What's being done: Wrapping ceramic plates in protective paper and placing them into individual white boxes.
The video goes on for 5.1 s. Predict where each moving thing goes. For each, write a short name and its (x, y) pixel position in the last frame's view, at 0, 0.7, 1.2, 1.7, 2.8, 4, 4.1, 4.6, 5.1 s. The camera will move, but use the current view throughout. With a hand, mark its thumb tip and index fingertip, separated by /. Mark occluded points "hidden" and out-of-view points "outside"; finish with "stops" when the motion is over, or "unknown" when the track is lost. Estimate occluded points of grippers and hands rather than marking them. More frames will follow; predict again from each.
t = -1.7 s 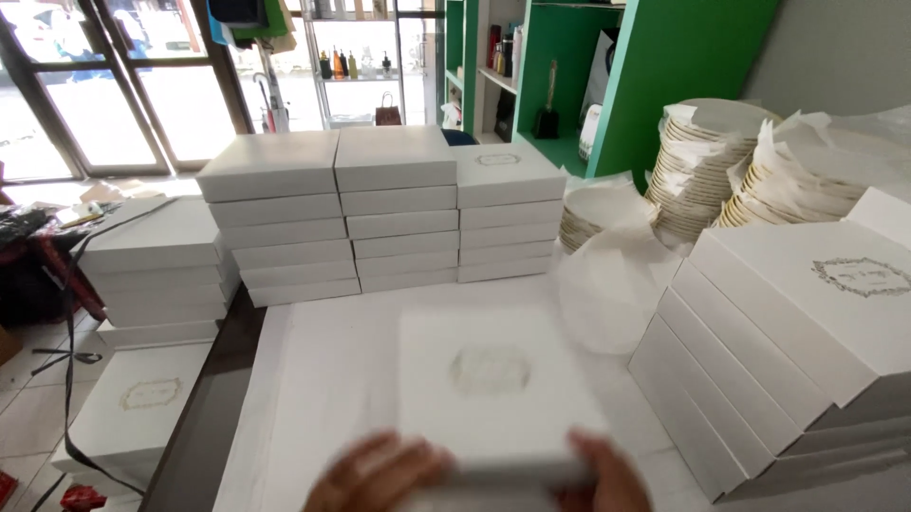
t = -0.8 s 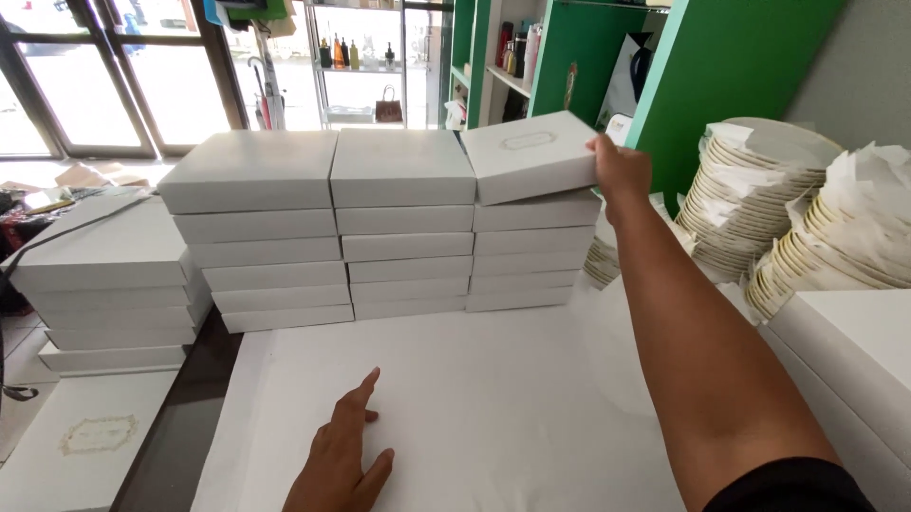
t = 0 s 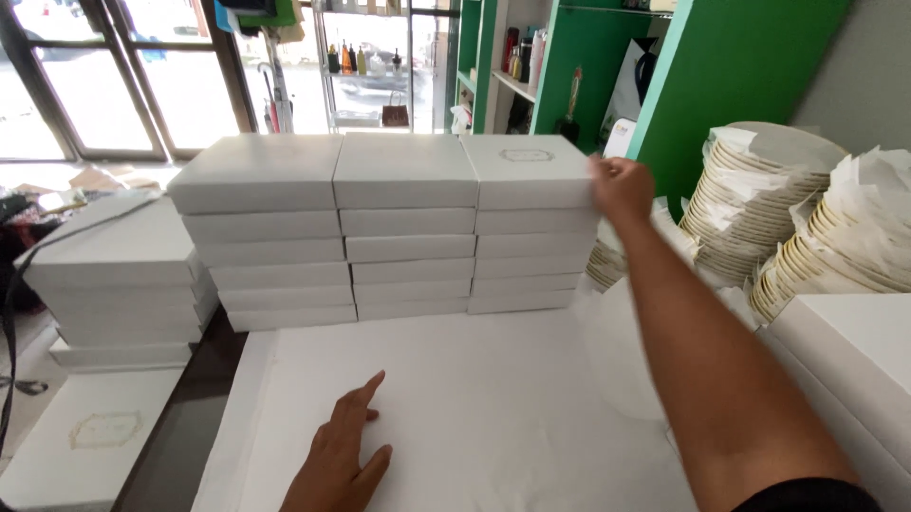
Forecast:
crumpled white wrapping paper: (652, 229) (652, 229) (652, 229) (652, 229) (634, 214) (631, 224) (630, 222) (670, 217) (689, 226)
right hand: (592, 157)/(598, 167) (611, 242)/(609, 238) (606, 246)/(610, 250) (614, 253)/(616, 242) (626, 248)/(633, 252) (635, 247)/(649, 231) (642, 236)/(650, 231) (664, 188)/(700, 175) (687, 166)/(707, 164)

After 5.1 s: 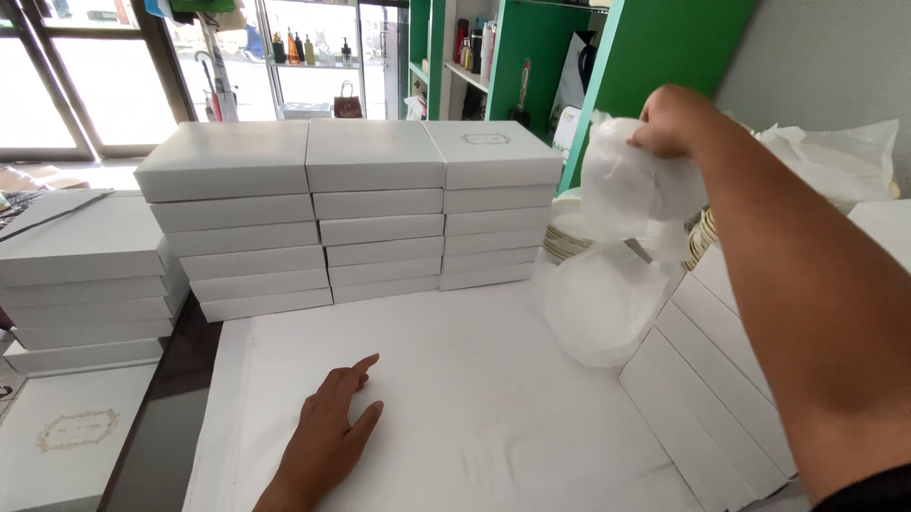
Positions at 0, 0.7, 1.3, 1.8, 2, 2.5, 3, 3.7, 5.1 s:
yellow-rimmed ceramic plate: (648, 164) (466, 319) (453, 442) (447, 452) (447, 447) stops
white wrapping paper sheet: hidden hidden (459, 436) (451, 439) (452, 429) (453, 411) (448, 416) (444, 418) (537, 292)
crumpled white wrapping paper: (633, 196) (619, 226) stops
left hand: (372, 407)/(376, 362) (360, 406)/(439, 383) (401, 400)/(430, 415) (385, 386)/(416, 416) (378, 380)/(393, 399) (373, 376)/(392, 417) (362, 368)/(411, 379) (367, 369)/(361, 421) (385, 401)/(384, 408)
right hand: (629, 144)/(645, 143) (484, 316)/(488, 329) (416, 488)/(413, 496) (442, 389)/(453, 370) (444, 368)/(464, 379) (461, 370)/(485, 378) (462, 365)/(480, 374) (455, 370)/(474, 388) (540, 295)/(514, 285)

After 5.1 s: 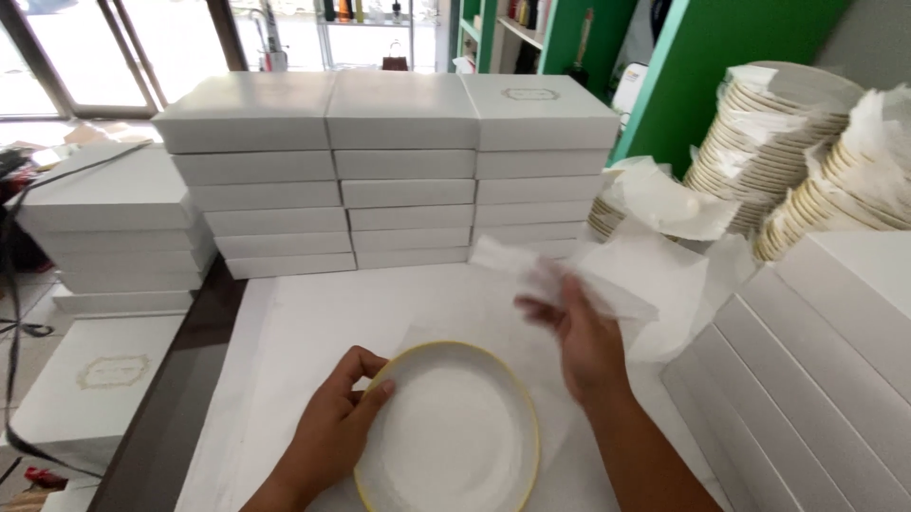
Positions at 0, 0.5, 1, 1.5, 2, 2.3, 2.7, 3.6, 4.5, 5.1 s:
yellow-rimmed ceramic plate: (447, 432) (450, 435) (449, 436) (456, 428) (477, 358) (538, 291) (553, 306) stops
yellow-rimmed ceramic plate: hidden hidden hidden hidden (451, 464) (452, 440) stops
white wrapping paper sheet: (562, 280) (667, 304) (667, 304) (667, 304) (667, 304) (667, 304) (667, 304) (667, 304) hidden hidden
white wrapping paper sheet: hidden hidden hidden hidden (469, 457) (469, 457) (460, 442) (452, 402) (681, 277) (667, 266)
left hand: (389, 380)/(388, 389) (381, 384)/(406, 381) (380, 384)/(376, 396) (377, 364)/(396, 367) (400, 400)/(396, 363) (391, 390)/(395, 375) (379, 390)/(352, 416) (377, 374)/(375, 389) (361, 367)/(380, 382) (374, 369)/(390, 393)
right hand: (571, 280)/(544, 266) (703, 259)/(689, 287) (480, 377)/(503, 370) (484, 349)/(486, 360) (531, 315)/(527, 326) (599, 292)/(589, 311) (613, 299)/(612, 329) (488, 357)/(496, 318) (645, 275)/(647, 281) (646, 294)/(656, 287)

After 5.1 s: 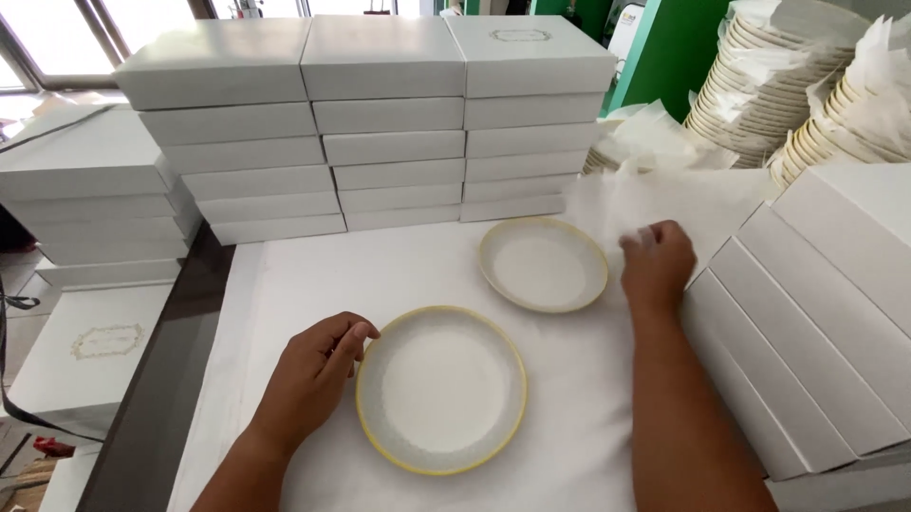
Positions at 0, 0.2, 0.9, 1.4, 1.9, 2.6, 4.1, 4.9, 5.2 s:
yellow-rimmed ceramic plate: (542, 265) (542, 265) (542, 265) (542, 265) (542, 265) (542, 265) (516, 282) (432, 390) (430, 397)
white wrapping paper sheet: (655, 213) (638, 195) (657, 180) (519, 341) (421, 382) (409, 402) (403, 421) (384, 510) outside
left hand: (359, 326)/(377, 349) (361, 326)/(377, 350) (359, 326)/(374, 349) (347, 338)/(382, 320) (382, 356)/(375, 360) (359, 357)/(344, 375) (347, 362)/(320, 389) (349, 360)/(327, 387) (348, 347)/(351, 375)
right hand: (635, 245)/(644, 237) (627, 211)/(657, 247) (687, 193)/(691, 173) (536, 342)/(518, 328) (490, 350)/(479, 333) (475, 408)/(486, 363) (537, 351)/(515, 328) (476, 468)/(443, 438) (469, 477)/(446, 426)

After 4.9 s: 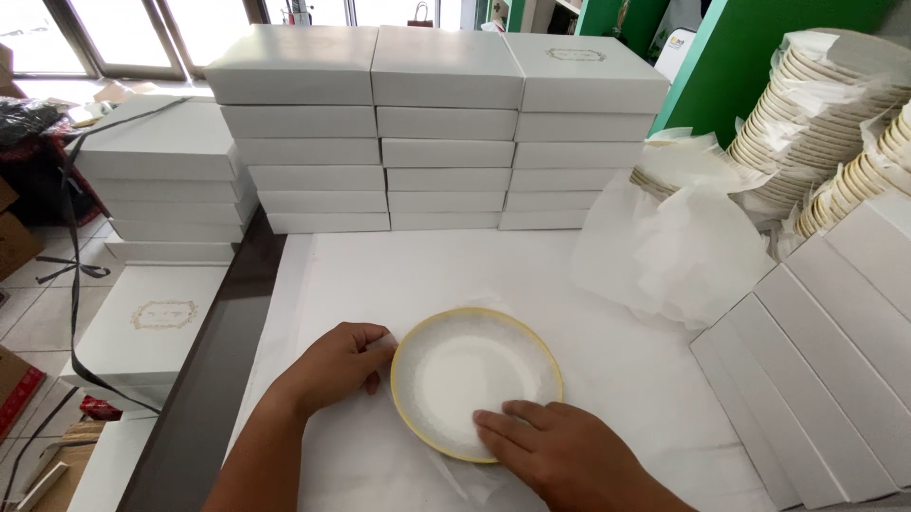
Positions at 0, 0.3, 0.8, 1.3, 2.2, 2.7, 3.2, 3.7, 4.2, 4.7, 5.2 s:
yellow-rimmed ceramic plate: (477, 383) (476, 387) (480, 386) (480, 384) (473, 404) stops
white box with gold emblem: (158, 320) (158, 320) (158, 320) (158, 320) (158, 320) (186, 321) (146, 316) (75, 282) (419, 225) (452, 260) (447, 275)
left hand: (397, 347)/(377, 371) (398, 335)/(399, 362) (414, 360)/(394, 375) (411, 354)/(386, 372) (215, 276)/(221, 262) (109, 354)/(99, 384) outside/(7, 324) outside (340, 183)/(340, 169) (442, 289)/(396, 242) (452, 301)/(406, 252)
right hand: (512, 463)/(482, 430) (507, 470)/(487, 419) (535, 344)/(556, 365) (536, 344)/(557, 364) (559, 310)/(563, 353) (563, 305)/(570, 345) (559, 308)/(566, 343) (525, 329)/(538, 305) (504, 263)/(519, 221) (529, 283)/(540, 230) (502, 304)/(502, 266)

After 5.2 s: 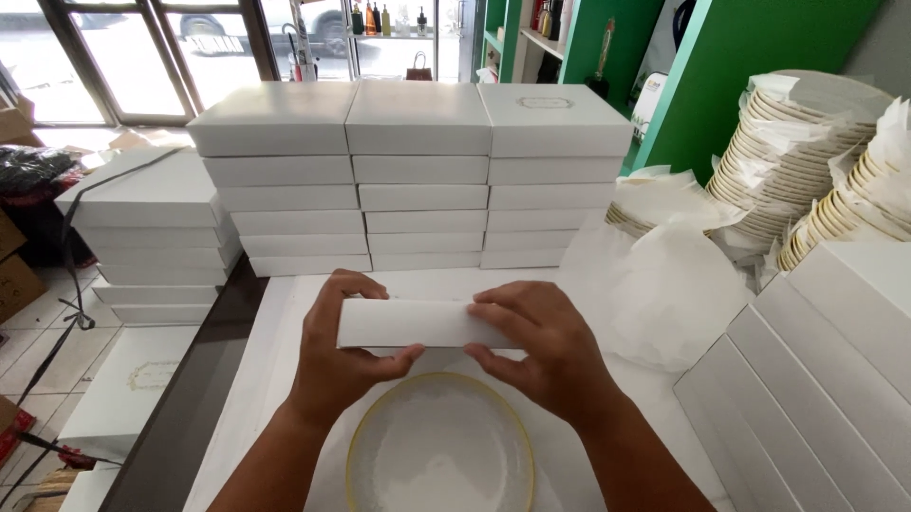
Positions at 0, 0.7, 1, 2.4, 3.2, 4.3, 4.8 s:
white box with gold emblem: (427, 316) (428, 323) (424, 320) (446, 304) (434, 303) (446, 296) (454, 288)
left hand: (420, 346)/(372, 297) (443, 367)/(402, 317) (441, 365)/(402, 316) (384, 306)/(379, 301) (357, 286)/(369, 313) (404, 329)/(372, 292) (337, 290)/(342, 278)
right hand: (470, 349)/(466, 311) (448, 354)/(452, 327) (452, 349)/(451, 327) (520, 287)/(525, 310) (486, 318)/(532, 263) (537, 276)/(538, 279) (549, 270)/(552, 269)

